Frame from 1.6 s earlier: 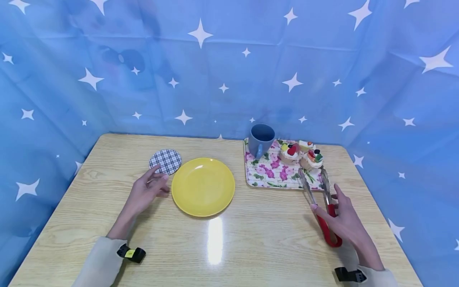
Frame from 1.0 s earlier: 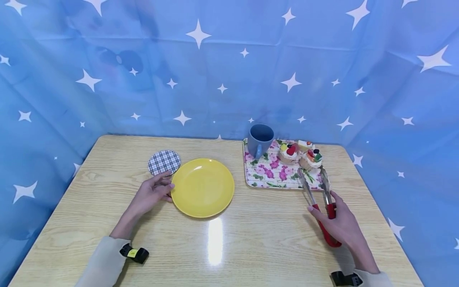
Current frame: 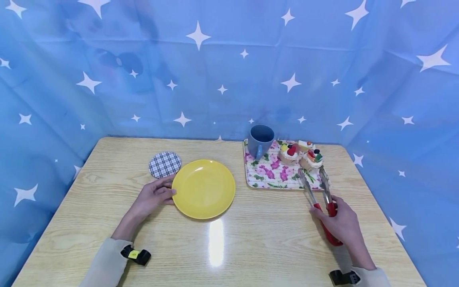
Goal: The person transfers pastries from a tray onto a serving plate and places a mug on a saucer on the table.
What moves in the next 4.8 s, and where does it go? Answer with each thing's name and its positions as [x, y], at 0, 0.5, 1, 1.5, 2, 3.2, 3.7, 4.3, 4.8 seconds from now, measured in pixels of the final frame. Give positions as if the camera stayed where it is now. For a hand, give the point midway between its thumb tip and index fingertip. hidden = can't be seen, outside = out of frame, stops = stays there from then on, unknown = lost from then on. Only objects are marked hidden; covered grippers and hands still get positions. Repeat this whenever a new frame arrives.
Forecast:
metal tongs with red handles: [323, 206] [328, 206] [335, 201] [339, 195] [337, 189] [331, 183] [329, 183] [331, 183] [333, 184]
right hand: [328, 202] [332, 202] [339, 196] [343, 191] [341, 186] [335, 181] [333, 179] [334, 180] [337, 180]

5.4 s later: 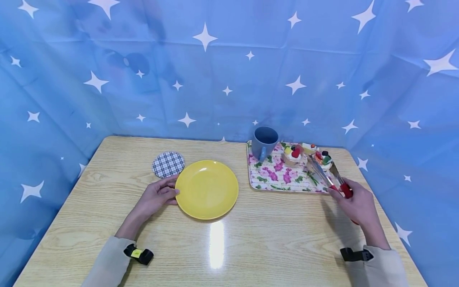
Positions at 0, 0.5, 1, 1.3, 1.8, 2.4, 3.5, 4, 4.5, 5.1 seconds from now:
metal tongs with red handles: [339, 187] [337, 188] [334, 187] [330, 186] [327, 186] [320, 187] [308, 186] [302, 185] [295, 185] [286, 183]
cupcake with red, orange and dark green fruit: [323, 160] [320, 160] [315, 158] [312, 157] [307, 157] [298, 158] [285, 157] [278, 157] [270, 158] [261, 158]
right hand: [342, 183] [340, 183] [336, 183] [333, 183] [329, 183] [322, 185] [310, 185] [302, 183] [296, 182] [287, 181]

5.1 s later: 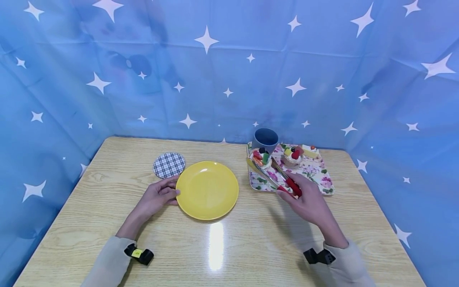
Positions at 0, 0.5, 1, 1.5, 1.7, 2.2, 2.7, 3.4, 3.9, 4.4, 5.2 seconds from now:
metal tongs with red handles: [285, 184] [277, 184] [269, 183] [260, 184] [257, 184] [251, 184] [244, 186] [234, 187] [230, 187] stops
cupcake with red, orange and dark green fruit: [261, 159] [252, 160] [245, 160] [235, 162] [232, 163] [226, 164] [218, 167] [208, 169] [204, 170] stops
right hand: [287, 182] [279, 183] [271, 183] [262, 183] [259, 183] [253, 185] [245, 187] [234, 187] stops

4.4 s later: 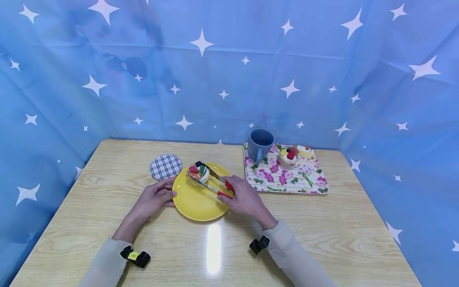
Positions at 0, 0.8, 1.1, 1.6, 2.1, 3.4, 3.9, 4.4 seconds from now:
metal tongs with red handles: [224, 189] [226, 188] [229, 187] [231, 187] [239, 184] [264, 175] [273, 172] [285, 168]
right hand: [225, 188] [228, 188] [230, 187] [232, 186] [240, 182] [267, 173] [276, 169] [288, 166]

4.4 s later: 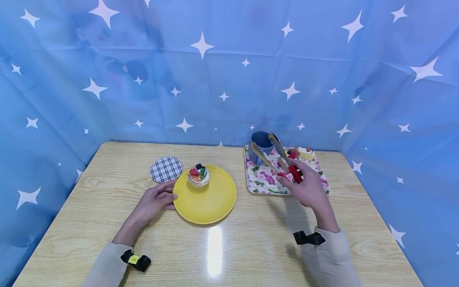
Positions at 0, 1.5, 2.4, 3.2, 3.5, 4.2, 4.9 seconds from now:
metal tongs with red handles: [285, 171] [308, 171] [311, 175] [310, 176] [310, 176] [307, 179] [305, 178]
right hand: [289, 168] [311, 168] [315, 171] [314, 172] [314, 174] [310, 176] [309, 175]

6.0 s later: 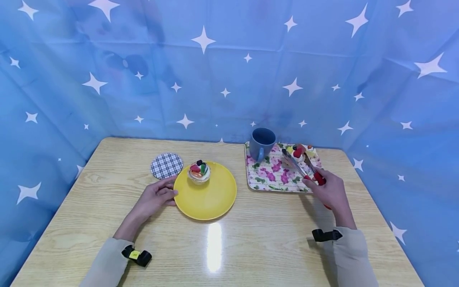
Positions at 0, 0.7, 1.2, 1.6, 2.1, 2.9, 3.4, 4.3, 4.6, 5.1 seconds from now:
metal tongs with red handles: [312, 176] [311, 174] [310, 173] [308, 171] [305, 172] [290, 173] [278, 174] [262, 181] [258, 184] [254, 188]
cupcake with strawberry and yellow fruit: [296, 154] [294, 150] [292, 148] [289, 146] [284, 146] [266, 148] [252, 152] [236, 161] [231, 165] [228, 171]
right hand: [315, 172] [315, 171] [313, 170] [311, 169] [307, 170] [292, 172] [279, 173] [264, 180] [259, 182] [256, 187]

